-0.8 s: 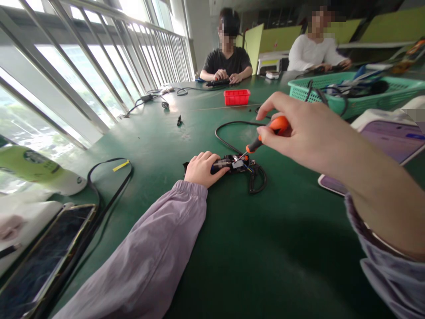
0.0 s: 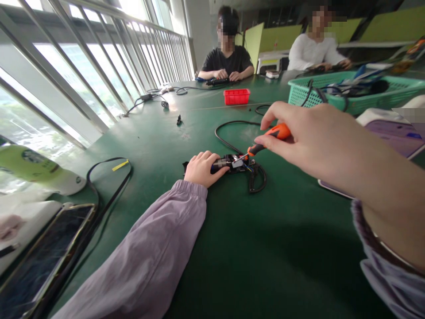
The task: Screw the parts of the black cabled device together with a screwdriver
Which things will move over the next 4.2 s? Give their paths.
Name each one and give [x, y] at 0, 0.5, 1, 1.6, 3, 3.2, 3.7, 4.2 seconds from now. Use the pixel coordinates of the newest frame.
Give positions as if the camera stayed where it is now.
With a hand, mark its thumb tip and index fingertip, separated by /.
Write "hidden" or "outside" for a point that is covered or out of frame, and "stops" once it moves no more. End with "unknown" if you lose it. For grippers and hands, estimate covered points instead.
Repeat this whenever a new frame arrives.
orange and black screwdriver: [264, 143] [263, 141] [262, 139] [264, 145] [264, 144] [262, 139] stops
left hand: [228, 168]/[219, 162] [228, 168]/[220, 161] [228, 168]/[220, 161] [230, 175]/[224, 153] stops
right hand: [260, 140]/[264, 131] [260, 140]/[268, 136] [262, 139]/[261, 121] [256, 138]/[265, 146] [256, 137]/[263, 129] [258, 144]/[259, 118] [257, 139]/[258, 112] [254, 139]/[257, 126]

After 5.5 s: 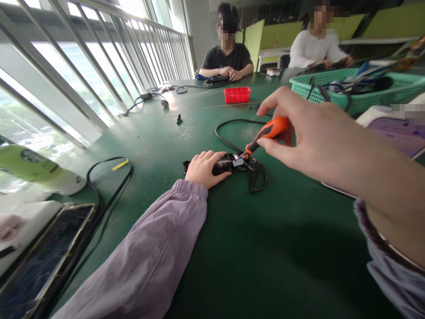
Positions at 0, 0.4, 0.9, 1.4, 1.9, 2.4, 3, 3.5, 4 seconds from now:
right hand: [259, 142]/[259, 122] [261, 137]/[258, 117] [256, 140]/[256, 121] [255, 140]/[263, 129] [260, 121]/[264, 131] [265, 131]/[267, 128] [265, 145]/[265, 124] [257, 146]/[269, 143] [262, 141]/[275, 141]

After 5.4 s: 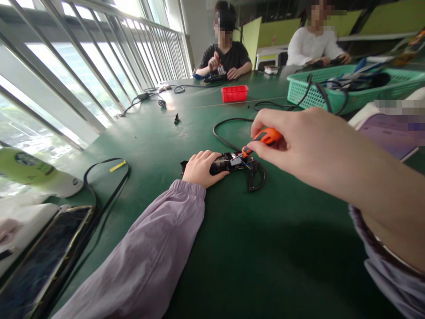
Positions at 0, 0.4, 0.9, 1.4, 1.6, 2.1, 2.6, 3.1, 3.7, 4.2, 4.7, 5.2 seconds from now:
orange and black screwdriver: [258, 143] [260, 140] [260, 142] [260, 143] [258, 136] [255, 137] [256, 140] [256, 141] [252, 136] [270, 183] [275, 184] [276, 191]
left hand: [227, 172]/[221, 157] [228, 172]/[221, 157] [228, 172]/[221, 157] [228, 172]/[221, 157] [227, 172]/[221, 157] [226, 173]/[221, 157] [217, 172]/[222, 157] [219, 172]/[222, 157] stops
right hand: [249, 144]/[259, 142] [250, 133]/[264, 145] [255, 136]/[262, 134] [254, 135]/[261, 139] [260, 141]/[255, 119] [254, 147]/[253, 133] [251, 142]/[251, 141] [249, 144]/[250, 136] [251, 142]/[250, 130] [273, 196]/[283, 179] [277, 197]/[290, 179] [277, 201]/[288, 183]

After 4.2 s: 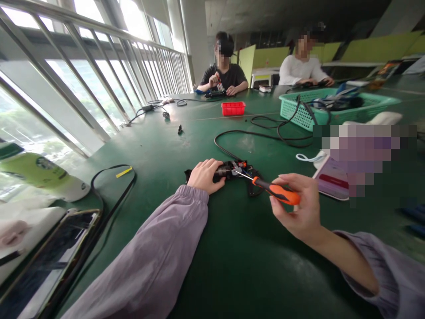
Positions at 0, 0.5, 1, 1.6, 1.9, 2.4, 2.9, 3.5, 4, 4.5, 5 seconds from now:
orange and black screwdriver: [268, 186] [272, 187] [273, 192] [274, 191] [277, 194] [275, 187] [274, 193] [274, 188] [274, 195] [274, 193] [273, 192]
right hand: [270, 197]/[278, 182] [274, 198]/[283, 182] [274, 202]/[282, 185] [274, 201]/[282, 185] [274, 202]/[281, 186] [276, 201]/[285, 184] [273, 201]/[282, 184] [275, 201]/[283, 185] [273, 202]/[279, 189] [273, 201]/[279, 186] [273, 202]/[277, 190]

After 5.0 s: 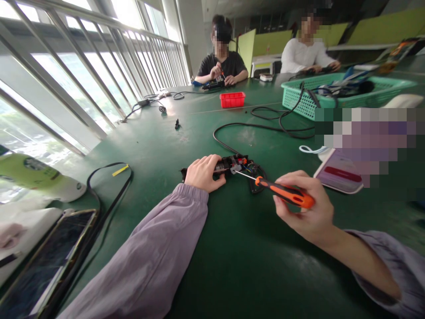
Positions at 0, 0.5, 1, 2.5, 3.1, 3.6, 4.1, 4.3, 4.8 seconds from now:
orange and black screwdriver: [275, 188] [278, 192] [278, 189] [278, 184] stops
right hand: [275, 199]/[279, 186] [280, 194]/[276, 196] [278, 190]/[276, 189] [275, 188]/[281, 179] [275, 189]/[283, 172] [274, 190]/[282, 173] [273, 190]/[280, 177] [275, 188]/[285, 174] [275, 189]/[286, 169]

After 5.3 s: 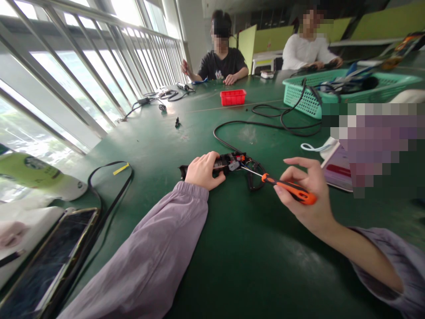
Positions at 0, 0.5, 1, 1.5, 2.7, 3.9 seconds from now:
right hand: [274, 187]/[284, 169] [275, 186]/[281, 175] [277, 186]/[286, 171] [276, 185]/[286, 168] [276, 189]/[284, 167] [275, 190]/[279, 177]

